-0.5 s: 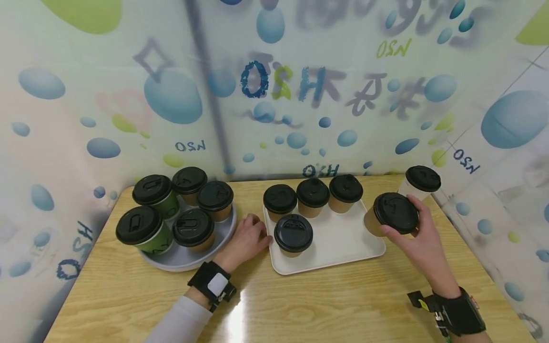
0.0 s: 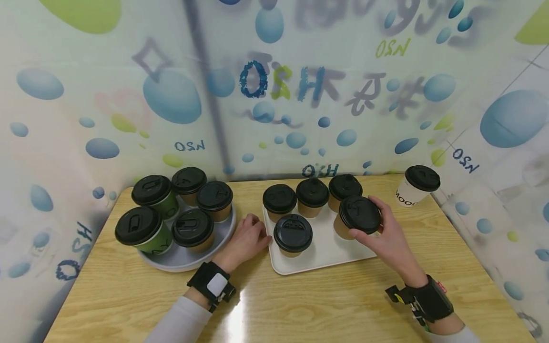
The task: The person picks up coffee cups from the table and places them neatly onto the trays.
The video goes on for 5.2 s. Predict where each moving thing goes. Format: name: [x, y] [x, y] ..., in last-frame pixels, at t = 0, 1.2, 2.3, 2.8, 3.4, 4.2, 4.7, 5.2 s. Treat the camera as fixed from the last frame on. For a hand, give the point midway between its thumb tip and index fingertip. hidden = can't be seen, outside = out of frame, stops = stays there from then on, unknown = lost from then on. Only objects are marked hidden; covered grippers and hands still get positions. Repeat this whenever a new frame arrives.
brown paper cup with black lid: [356, 218] [330, 228] stops
right hand: [356, 214] [326, 224] [374, 203] [400, 188] [426, 176] [422, 172] stops

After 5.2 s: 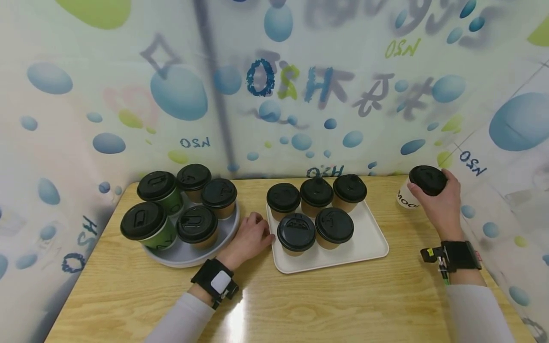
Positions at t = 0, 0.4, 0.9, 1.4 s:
white paper cup with black lid: [421, 187] [416, 187] [400, 203] [378, 220]
right hand: [427, 176] [422, 178] [403, 194] [377, 213]

